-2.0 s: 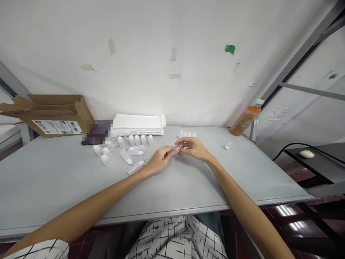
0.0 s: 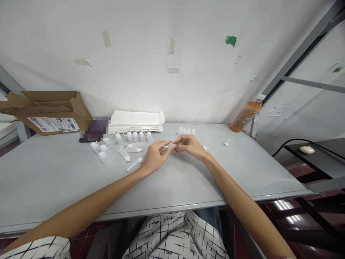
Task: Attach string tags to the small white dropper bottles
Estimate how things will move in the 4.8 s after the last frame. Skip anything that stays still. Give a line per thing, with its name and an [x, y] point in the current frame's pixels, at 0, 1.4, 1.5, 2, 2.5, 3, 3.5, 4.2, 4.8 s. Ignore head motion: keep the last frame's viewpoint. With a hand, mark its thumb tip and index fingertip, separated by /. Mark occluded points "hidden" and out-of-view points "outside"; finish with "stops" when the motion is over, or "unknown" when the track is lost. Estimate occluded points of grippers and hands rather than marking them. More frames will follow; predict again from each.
left hand: [174, 147]/[174, 144] [171, 151]/[177, 147] [171, 151]/[177, 148] [170, 148]/[176, 144] [172, 146]/[174, 143] [171, 149]/[176, 144] [168, 149]/[175, 148] [167, 143]/[170, 134] [169, 144]/[172, 140]
right hand: [175, 148]/[174, 145] [176, 150]/[180, 146] [176, 151]/[180, 147] [173, 146]/[173, 146] [174, 145]/[173, 144] [173, 148]/[174, 144] [174, 148]/[175, 145] [174, 143]/[173, 138] [174, 144]/[175, 142]

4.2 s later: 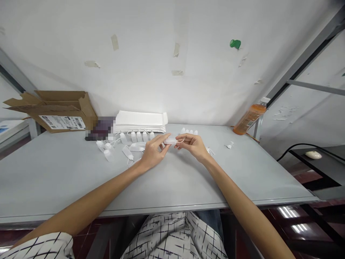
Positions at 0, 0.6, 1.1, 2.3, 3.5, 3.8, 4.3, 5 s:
small white dropper bottle: [170, 142] [172, 143] [172, 146] [172, 148] [175, 150] [176, 150] [177, 150] [172, 150]
white string tag: [180, 140] [175, 149] [178, 153] [180, 151] [182, 154] [183, 155] [182, 154] [174, 141]
white dropper cap: [229, 147] [229, 147] [229, 147] hidden [208, 139] [185, 144] [181, 148] [178, 148]
left hand: [170, 144]/[173, 135] [171, 145]/[174, 140] [172, 147]/[176, 143] [174, 150]/[175, 145] [176, 152]/[178, 147] [177, 153]/[179, 147] [176, 152]/[180, 147] [176, 146]/[176, 150]
right hand: [176, 144]/[176, 139] [177, 144]/[178, 143] [177, 146]/[179, 145] [205, 134]/[206, 138] [206, 133]/[209, 138] [188, 139]/[189, 143] [182, 144]/[182, 148] [179, 149]/[178, 149]

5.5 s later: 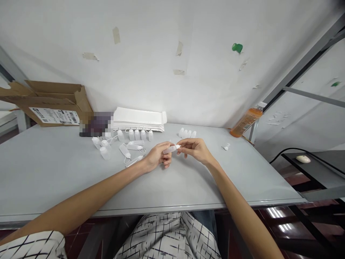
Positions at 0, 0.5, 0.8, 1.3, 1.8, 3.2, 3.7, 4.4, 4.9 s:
white string tag: [172, 143] [175, 138] [175, 141] [175, 153] [175, 154] [176, 144] [172, 143] [174, 147] [172, 146]
left hand: [171, 144]/[174, 147] [173, 144]/[177, 142] [174, 146]/[177, 146] [169, 152]/[167, 152] [176, 149]/[165, 152] [174, 150]/[163, 151] [177, 151]/[173, 147] [174, 153]/[172, 153] [173, 152]/[170, 153]
right hand: [177, 150]/[176, 147] [176, 152]/[177, 147] [176, 149]/[176, 149] [176, 150]/[174, 149] [176, 151]/[175, 149] [178, 150]/[176, 148] [175, 147]/[175, 153] [174, 147]/[180, 156] [172, 147]/[178, 156]

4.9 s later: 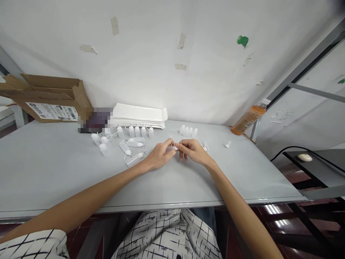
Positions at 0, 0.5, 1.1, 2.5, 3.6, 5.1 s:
small white dropper bottle: [171, 149] [171, 148] [172, 148] [172, 149] [164, 140] [167, 143]
white string tag: [172, 143] [173, 138] [170, 142] [169, 142] [163, 135] [164, 137]
white dropper cap: [176, 148] [176, 146] [176, 146] [175, 147] [167, 138] [170, 141]
left hand: [174, 149]/[171, 150] [177, 148]/[175, 145] [174, 142]/[170, 148] [174, 142]/[169, 148] [168, 135]/[164, 141] [170, 136]/[166, 143]
right hand: [174, 145]/[179, 154] [174, 143]/[180, 151] [174, 143]/[179, 151] [174, 145]/[178, 153] [167, 138]/[175, 146] [169, 138]/[178, 147]

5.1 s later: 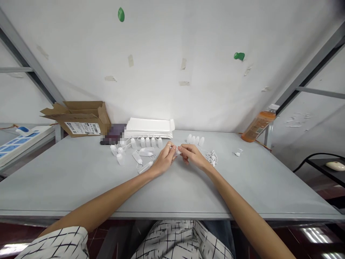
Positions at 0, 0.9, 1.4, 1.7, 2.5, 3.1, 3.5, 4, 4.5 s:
white string tag: [172, 147] [176, 149] [179, 151] [183, 145] stops
left hand: [177, 146]/[173, 152] [181, 150]/[179, 153] [182, 153]/[181, 157] [180, 149]/[176, 154] [180, 149]/[182, 152] stops
right hand: [176, 147]/[186, 156] [179, 145]/[186, 155] [179, 145]/[190, 156] [189, 137]/[188, 144] [185, 146]/[184, 145] [186, 143]/[188, 143] [187, 144]/[187, 144] [185, 144]/[186, 145] [185, 143]/[186, 141]

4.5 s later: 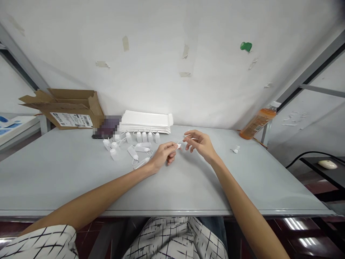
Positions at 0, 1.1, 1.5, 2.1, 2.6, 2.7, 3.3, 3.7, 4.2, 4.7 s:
small white dropper bottle: [175, 147] [159, 138] [157, 145] stops
white dropper cap: [179, 145] [163, 140] [157, 138] [156, 140] stops
small white dropper bottle: [200, 138] [200, 138] [200, 138] [200, 138] [200, 138] [200, 138] [200, 138] [202, 138] [196, 144] [175, 152]
left hand: [179, 145]/[179, 150] [165, 135]/[166, 137] [150, 123]/[152, 126] [156, 128]/[159, 131] [176, 158]/[179, 161] [176, 159]/[178, 162] [177, 160]/[179, 163] [177, 161]/[179, 164] [179, 154]/[181, 153] [177, 152]/[178, 150]
right hand: [185, 138]/[185, 136] [181, 137]/[181, 138] [161, 142]/[158, 143] [160, 140]/[157, 135] [205, 129]/[202, 128] [206, 132]/[204, 131] [204, 136]/[203, 136] [207, 135]/[205, 135] [199, 138]/[200, 139] [187, 143]/[188, 143]

